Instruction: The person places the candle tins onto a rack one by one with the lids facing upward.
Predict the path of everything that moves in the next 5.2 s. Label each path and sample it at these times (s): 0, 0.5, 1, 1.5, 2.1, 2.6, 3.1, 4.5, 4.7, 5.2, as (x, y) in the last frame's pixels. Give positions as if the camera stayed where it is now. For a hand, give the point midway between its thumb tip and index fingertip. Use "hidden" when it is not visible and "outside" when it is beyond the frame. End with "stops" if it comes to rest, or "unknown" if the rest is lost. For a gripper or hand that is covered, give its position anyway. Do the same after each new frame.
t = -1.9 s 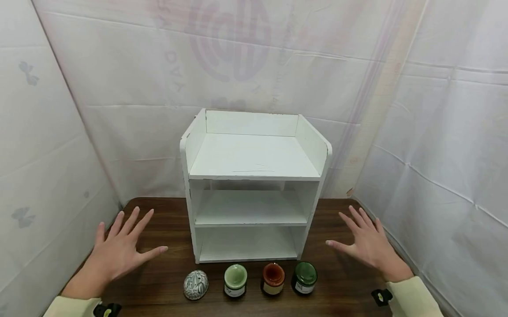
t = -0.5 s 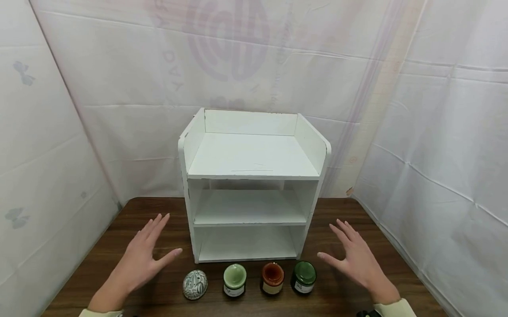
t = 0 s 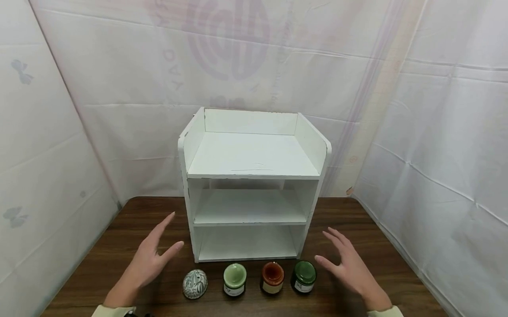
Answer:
left hand: (171, 228) (178, 227) (180, 220) (184, 212) stops
right hand: (314, 245) (309, 250) (304, 256) (302, 265) (299, 274) (298, 273) (296, 274) (295, 277) (296, 276) (297, 273)

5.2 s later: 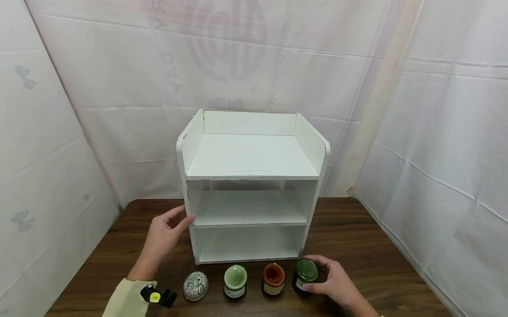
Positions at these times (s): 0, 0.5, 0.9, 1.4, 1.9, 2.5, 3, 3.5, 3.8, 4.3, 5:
dark green glass candle jar with black lid and white label: (306, 275) (306, 271) (306, 267) (303, 266) (299, 266) (295, 265) (293, 265) (293, 262) (291, 262) (290, 260) (290, 258)
right hand: (297, 274) (299, 269) (299, 266) (296, 265) (293, 265) (291, 265) (289, 265) (290, 260) (289, 260) (287, 257) (284, 258)

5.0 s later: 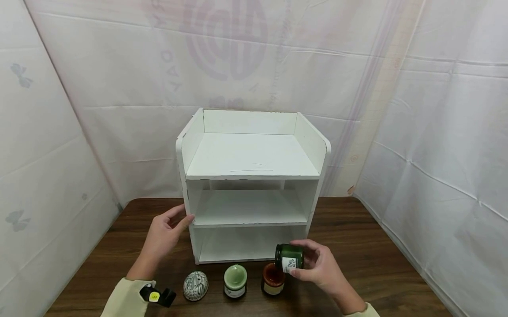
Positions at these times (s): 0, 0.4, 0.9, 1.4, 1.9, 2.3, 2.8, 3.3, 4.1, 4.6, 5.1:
dark green glass candle jar with black lid and white label: (290, 258) (290, 257) (290, 255) (291, 252) (290, 253) (290, 253) (292, 251) (292, 249) stops
right hand: (284, 258) (284, 257) (286, 258) (288, 255) (286, 256) (285, 254) (285, 253) (284, 252) (284, 249) stops

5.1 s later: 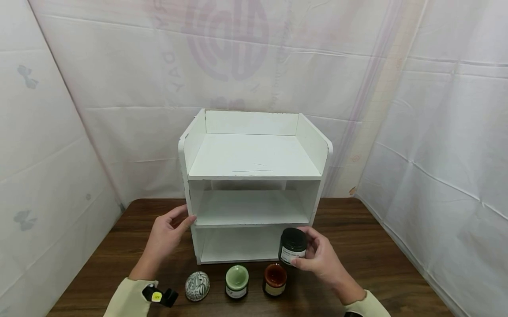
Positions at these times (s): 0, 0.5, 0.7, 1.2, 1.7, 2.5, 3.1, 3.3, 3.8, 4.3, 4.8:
dark green glass candle jar with black lid and white label: (293, 247) (292, 245) (290, 245) (288, 243) (284, 242) (275, 241) (269, 237) (268, 236) (263, 233) (259, 228) (254, 221)
right hand: (286, 247) (284, 245) (283, 245) (281, 243) (276, 242) (267, 240) (261, 236) (260, 235) (255, 233) (250, 228) (245, 222)

